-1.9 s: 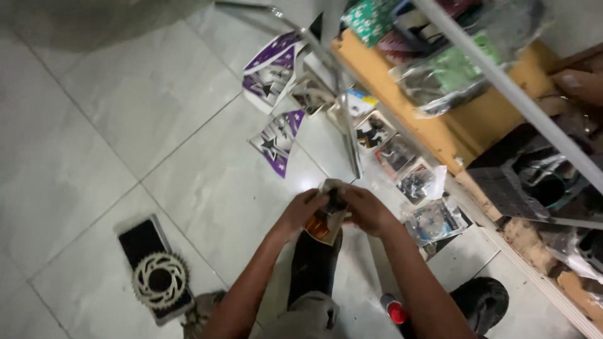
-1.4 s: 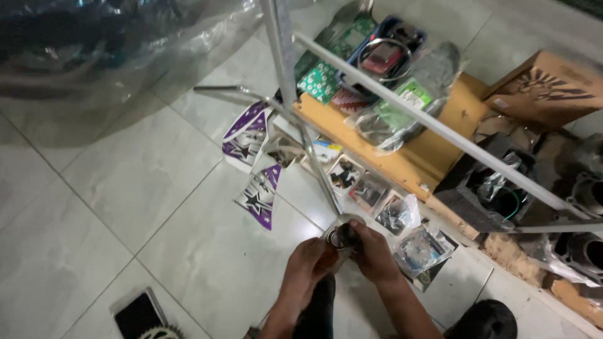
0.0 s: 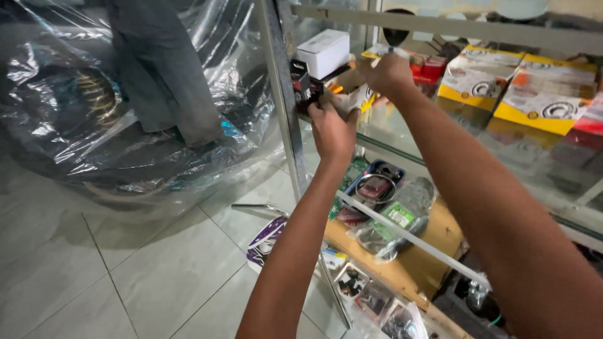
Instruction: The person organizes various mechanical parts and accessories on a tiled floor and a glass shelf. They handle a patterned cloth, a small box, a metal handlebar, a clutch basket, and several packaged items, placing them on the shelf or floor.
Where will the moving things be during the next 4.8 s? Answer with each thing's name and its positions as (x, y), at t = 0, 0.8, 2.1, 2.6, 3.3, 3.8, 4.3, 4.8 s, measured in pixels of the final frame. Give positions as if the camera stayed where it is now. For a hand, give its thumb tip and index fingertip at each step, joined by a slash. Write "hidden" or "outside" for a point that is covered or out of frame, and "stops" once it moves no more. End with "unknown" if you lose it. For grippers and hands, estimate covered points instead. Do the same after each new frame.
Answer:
large purple star decal sheet: (267, 247) (267, 247) (281, 236) (270, 283) (303, 321) (326, 270) (360, 191) (372, 176)
small purple star decal sheet: hidden hidden (298, 299) (291, 300) outside (323, 302) hidden hidden
left hand: (355, 113)/(331, 99) (319, 170)/(313, 158) (272, 252)/(259, 251) (243, 310)/(244, 310) outside/(278, 329) (305, 336)/(306, 329) (288, 285)/(292, 287) (291, 235)/(291, 238)
right hand: (360, 65)/(383, 77) (381, 122)/(384, 127) (303, 306)/(312, 313) (297, 291)/(299, 296) outside (331, 299)/(334, 294) (374, 192)/(375, 183) (324, 232)/(330, 233)

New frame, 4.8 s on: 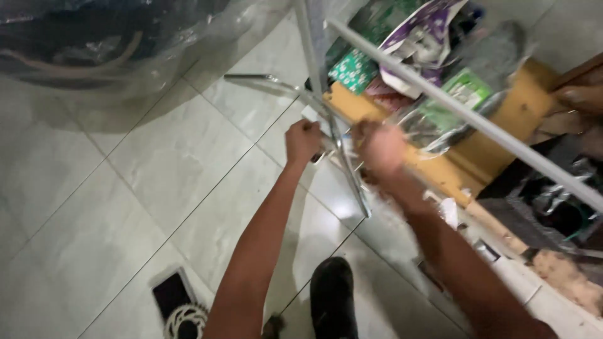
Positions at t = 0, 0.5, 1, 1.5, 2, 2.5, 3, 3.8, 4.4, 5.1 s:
chrome handlebar: (320, 108) (336, 97) (351, 133) (487, 109) outside outside outside (506, 12) (536, 60) (531, 60)
left hand: (319, 126)/(318, 129) (283, 130)/(277, 129) (275, 141)/(238, 104) (261, 131)/(258, 131) (447, 90)/(444, 90) outside outside (449, 30)/(466, 5) (450, 37)/(464, 16) (494, 70)/(510, 47)
right hand: (362, 124)/(369, 125) (347, 156)/(355, 156) (372, 193)/(380, 201) (571, 168)/(597, 176) outside outside outside outside (581, 120)/(595, 134) outside

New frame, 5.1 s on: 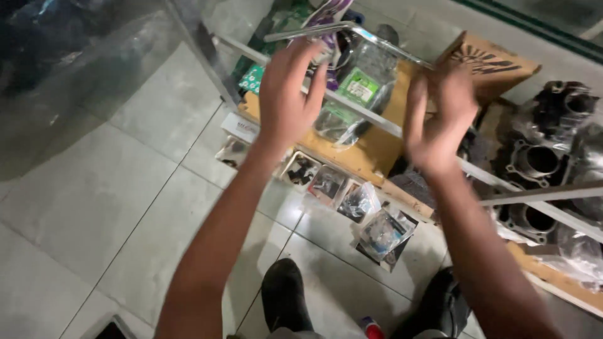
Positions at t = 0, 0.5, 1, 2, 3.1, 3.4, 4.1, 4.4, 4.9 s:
silver sprocket: hidden outside outside outside (266, 158) (276, 165) (279, 178) (286, 186) (284, 186)
flat black trays with white rims: (111, 331) (111, 331) (111, 331) outside (252, 148) (287, 149) (372, 136) (366, 141) (365, 138)
left hand: (321, 64)/(321, 45) (255, 192)/(242, 184) (198, 255)/(186, 261) outside (258, 150)/(237, 135) (267, 161)/(254, 147) (269, 178)/(262, 173) (278, 181)/(270, 176) (277, 183)/(270, 179)
right hand: (419, 79)/(410, 78) (291, 261)/(288, 259) (270, 270)/(269, 263) outside (280, 173)/(293, 151) (300, 184)/(311, 163) (369, 162)/(388, 150) (366, 165)/(380, 155) (352, 183)/(358, 188)

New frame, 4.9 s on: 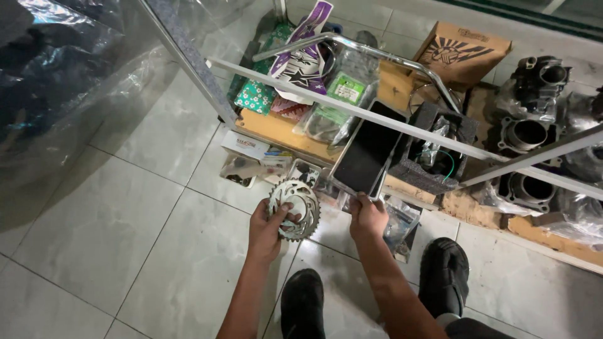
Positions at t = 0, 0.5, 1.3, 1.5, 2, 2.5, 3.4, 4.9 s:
silver sprocket: (293, 209) (310, 198) (325, 195) (324, 193) (325, 196) (325, 194) (540, 233) (487, 164)
flat black trays with white rims: (369, 150) (372, 147) (382, 121) (382, 121) (383, 116) (380, 113) (400, 124) (400, 124)
left hand: (285, 207)/(278, 204) (299, 194)/(288, 189) (310, 192)/(303, 188) (310, 190)/(302, 184) (311, 191)/(302, 185) (312, 190)/(305, 183) (473, 224)/(467, 216) (454, 171)/(448, 160)
right hand: (362, 195)/(369, 199) (354, 202)/(360, 198) (372, 165)/(373, 170) (364, 177)/(372, 172) (344, 147)/(360, 132) (343, 153)/(356, 135) (555, 230)/(553, 229) (504, 174)/(507, 168)

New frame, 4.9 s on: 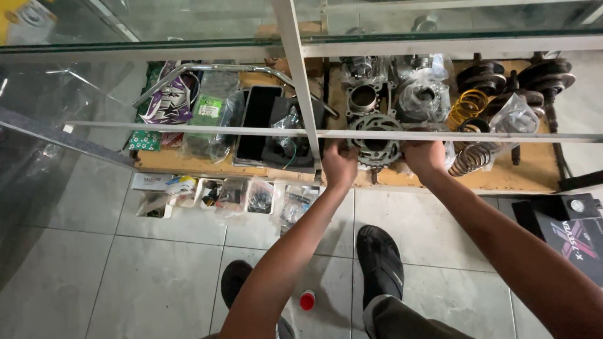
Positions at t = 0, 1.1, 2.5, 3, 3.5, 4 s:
red-capped can: (307, 300) (307, 300) (288, 278) hidden hidden hidden
left hand: (356, 151)/(350, 142) (348, 148)/(345, 149) (310, 283)/(306, 270) outside unknown
right hand: (403, 144)/(405, 137) (404, 152)/(405, 153) (320, 287)/(316, 269) outside/(417, 334) unknown

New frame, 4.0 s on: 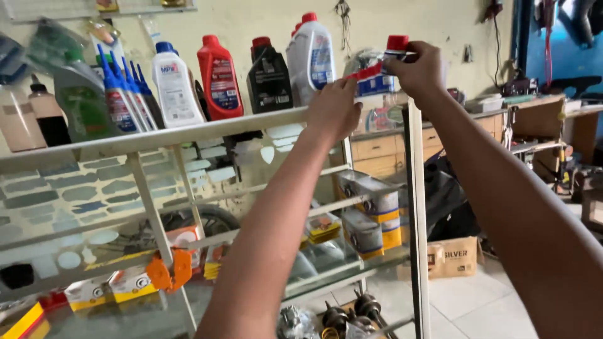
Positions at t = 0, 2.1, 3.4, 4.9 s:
right hand: (386, 66)/(396, 51) outside outside outside

